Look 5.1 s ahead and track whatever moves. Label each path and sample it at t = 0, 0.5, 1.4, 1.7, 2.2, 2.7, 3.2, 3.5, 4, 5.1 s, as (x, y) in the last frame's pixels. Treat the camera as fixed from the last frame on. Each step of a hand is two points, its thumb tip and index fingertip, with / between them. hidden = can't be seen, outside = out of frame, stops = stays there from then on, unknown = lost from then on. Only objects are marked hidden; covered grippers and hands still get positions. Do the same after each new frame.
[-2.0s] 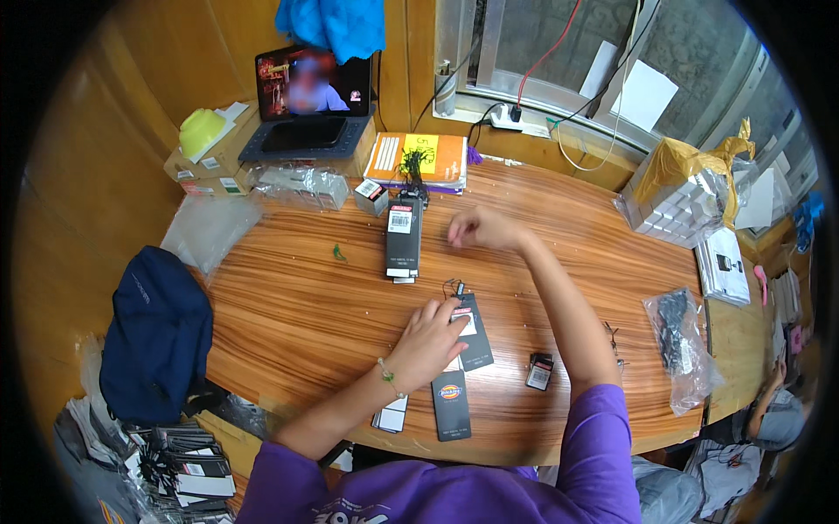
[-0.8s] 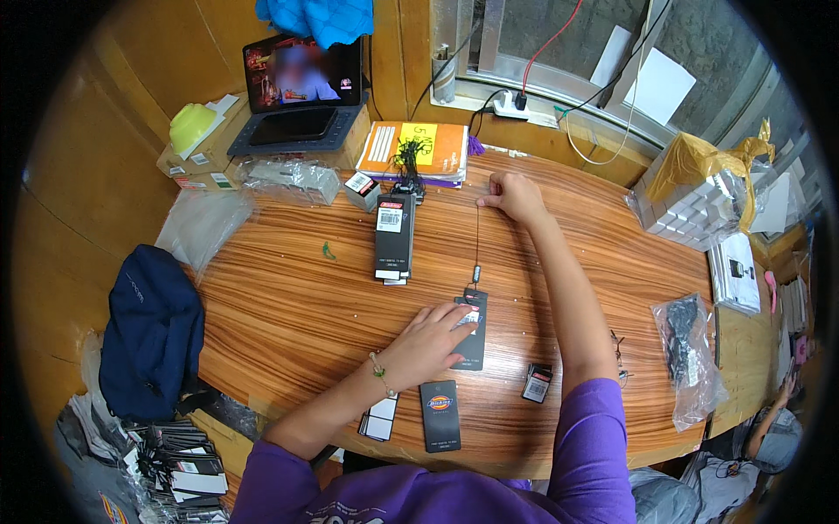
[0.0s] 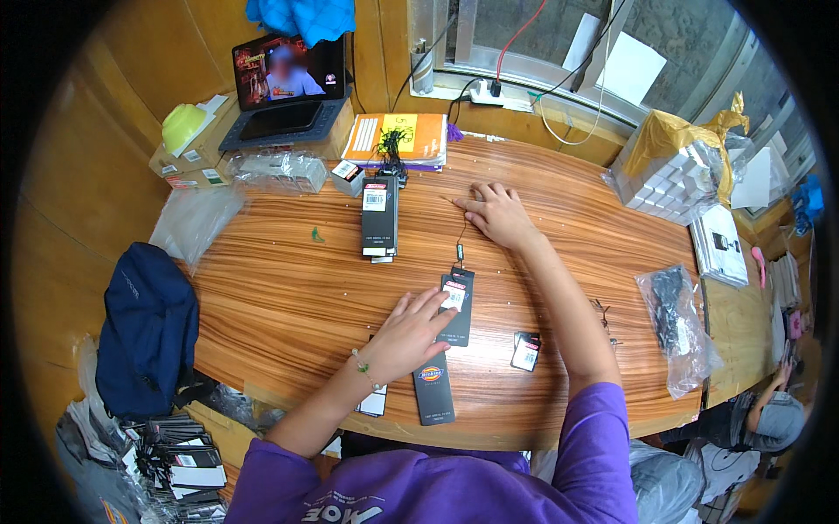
dark hang tag set with cord: (455, 309) (453, 309) (461, 309) (466, 307) (456, 302) (454, 295) stops
stack of small barcode tags: (526, 351) (526, 351) (526, 351) (526, 351) (526, 351) (526, 351) (526, 351) (526, 350) (495, 383) hidden
left hand: (446, 345)/(454, 311) (444, 347)/(450, 313) (455, 301)/(443, 274) (474, 315)/(474, 281) (455, 309)/(466, 289) (457, 315)/(466, 287) (436, 380)/(430, 341) (433, 398)/(423, 354) (437, 400)/(430, 356) (434, 380)/(426, 377)

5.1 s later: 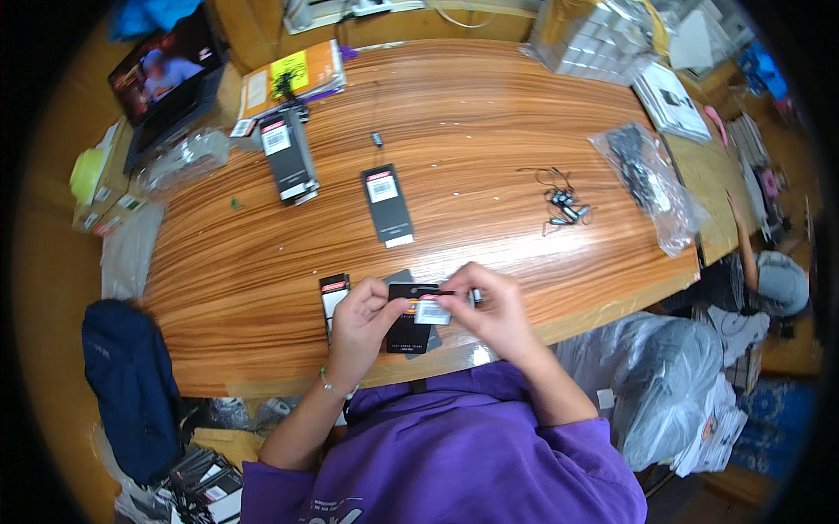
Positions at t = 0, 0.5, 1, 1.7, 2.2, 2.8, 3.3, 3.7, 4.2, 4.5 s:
black Dickies hang tag: (410, 318) (408, 313) (397, 287) (353, 288) (324, 243) (290, 231) (294, 231) (294, 231) (299, 242) (294, 240)
black cord with plastic seal: hidden (555, 228) (603, 144) (281, 200) (359, 155) (301, 217) (322, 269) (326, 269) (319, 265) (300, 227)
left hand: (403, 303)/(393, 303) (386, 293)/(383, 291) (377, 277)/(379, 271) (337, 266)/(343, 255) (303, 231)/(302, 219) (278, 229)/(269, 220) (291, 231)/(282, 234) (296, 237)/(288, 242) (293, 242)/(283, 242) (294, 246)/(287, 239)
right hand: (442, 299)/(449, 290) (564, 228)/(563, 219) (616, 154)/(616, 151) (292, 183)/(275, 179) (422, 60)/(412, 35) (304, 222)/(306, 214) (305, 222)/(309, 218) (305, 232)/(308, 221) (298, 224)/(297, 204) (299, 218)/(301, 220)

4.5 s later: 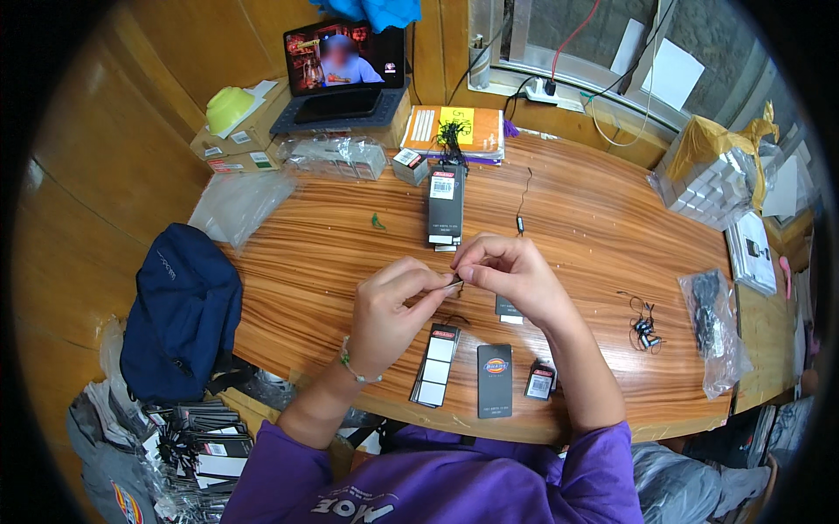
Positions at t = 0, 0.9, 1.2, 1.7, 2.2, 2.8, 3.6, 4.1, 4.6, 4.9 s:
black Dickies hang tag: (447, 287) (483, 313) (545, 300) (505, 299) (458, 325) (454, 325) (448, 324) (440, 327) (446, 309) (449, 311)
black cord with plastic seal: (458, 279) (504, 271) (563, 272) (527, 287) (463, 321) (455, 280) (465, 283) (495, 266) (500, 273) (497, 275)
long white label tag: (435, 364) (435, 364) (433, 365) (436, 354) (437, 300) (442, 295) (406, 280) (429, 341) (455, 346) (453, 344)
left hand: (444, 291)/(443, 284) (465, 317)/(468, 289) (440, 363)/(445, 317) (446, 339)/(451, 309) (434, 285)/(430, 273) (441, 294)/(436, 280) (442, 310)/(448, 300) (442, 293)/(442, 292) (440, 297)/(434, 269) (454, 313)/(448, 293)
right hand: (462, 272)/(458, 273) (566, 210)/(553, 205) (609, 229)/(592, 221) (544, 248)/(529, 239) (465, 279)/(464, 250) (467, 283)/(462, 255) (480, 256)/(473, 257) (562, 220)/(547, 217) (564, 228)/(544, 224) (556, 233)/(538, 226)

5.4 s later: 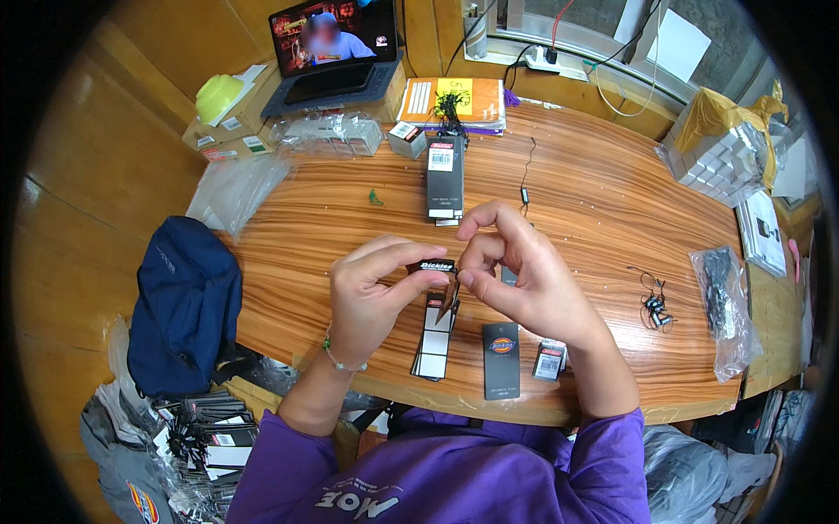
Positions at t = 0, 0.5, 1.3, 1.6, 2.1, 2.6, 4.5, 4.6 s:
dark hang tag set with cord: (509, 272) (509, 272) (509, 272) (509, 272) (509, 272) (509, 272) (550, 262) (549, 263)
black Dickies hang tag: (444, 301) (443, 294) (439, 314) (439, 308) (457, 305) (484, 276) (518, 261) (518, 261)
black cord with plastic seal: (439, 266) (442, 271) (427, 274) (430, 276) (440, 244) (536, 200) (526, 197) (526, 197)
left hand: (442, 275)/(439, 251) (444, 278)/(445, 260) (431, 283)/(437, 269) (435, 288)/(439, 272) (441, 264)/(417, 207) (485, 247)/(487, 218) (502, 301)/(510, 271) (501, 302)/(509, 273)
right hand: (467, 280)/(463, 240) (475, 282)/(467, 233) (437, 282)/(452, 240) (437, 285)/(447, 249) (443, 260)/(438, 284) (541, 166)/(527, 190) (549, 294)/(544, 268) (545, 301)/(539, 277)

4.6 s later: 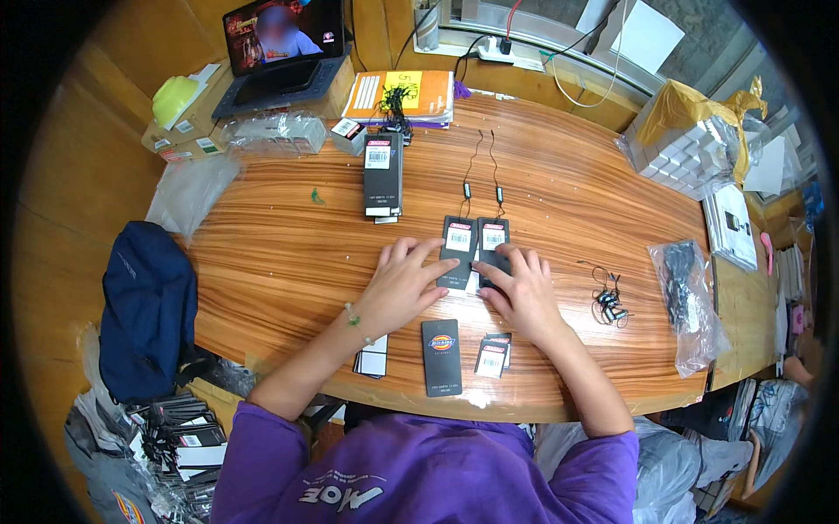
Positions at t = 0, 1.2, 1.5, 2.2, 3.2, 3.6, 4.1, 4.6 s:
black Dickies hang tag: (442, 356) (442, 356) (442, 356) (447, 363) (462, 351) (470, 303) (397, 276) (396, 273)
black cord with plastic seal: hidden hidden hidden hidden (624, 317) (627, 239) (404, 214) (408, 197)
left hand: (443, 294)/(451, 265) (445, 287)/(454, 263) (443, 319)/(437, 285) (444, 358)/(440, 334) (446, 328)/(456, 323) (448, 283)/(465, 281) (390, 254)/(400, 254) (387, 246)/(394, 245)
right hand: (489, 292)/(483, 268) (485, 295)/(490, 265) (505, 326)/(514, 298) (504, 347)/(510, 332) (625, 319)/(628, 311) (631, 249)/(624, 231) (469, 187)/(443, 188) (462, 168)/(455, 176)

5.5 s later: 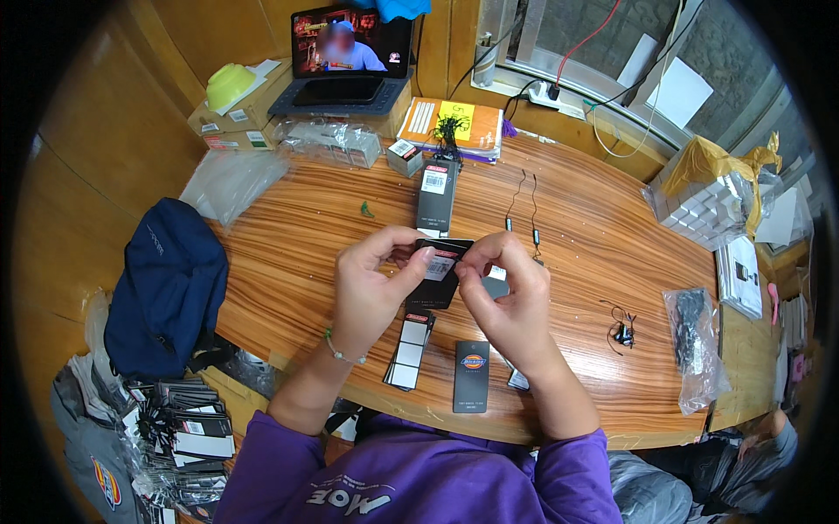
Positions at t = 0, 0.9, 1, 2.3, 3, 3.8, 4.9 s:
black Dickies hang tag: (437, 272) (443, 260) (444, 257) (444, 265) (445, 259) (464, 279) hidden
black cord with plastic seal: (459, 267) (446, 297) (445, 293) (451, 265) (450, 254) (489, 261) (469, 260)
long white label tag: (409, 350) (409, 350) (409, 350) (409, 350) (409, 350) (409, 350) (410, 302)
left hand: (430, 252)/(427, 240) (437, 270)/(432, 256) (436, 269)/(432, 255) (434, 271)/(435, 260) (435, 269)/(433, 258) (445, 289)/(457, 277) (395, 285)/(391, 262)
right hand: (467, 269)/(472, 261) (454, 262)/(469, 257) (454, 257)/(471, 253) (461, 273)/(461, 240) (451, 261)/(462, 231) (530, 213)/(525, 212) (483, 262)/(476, 240)

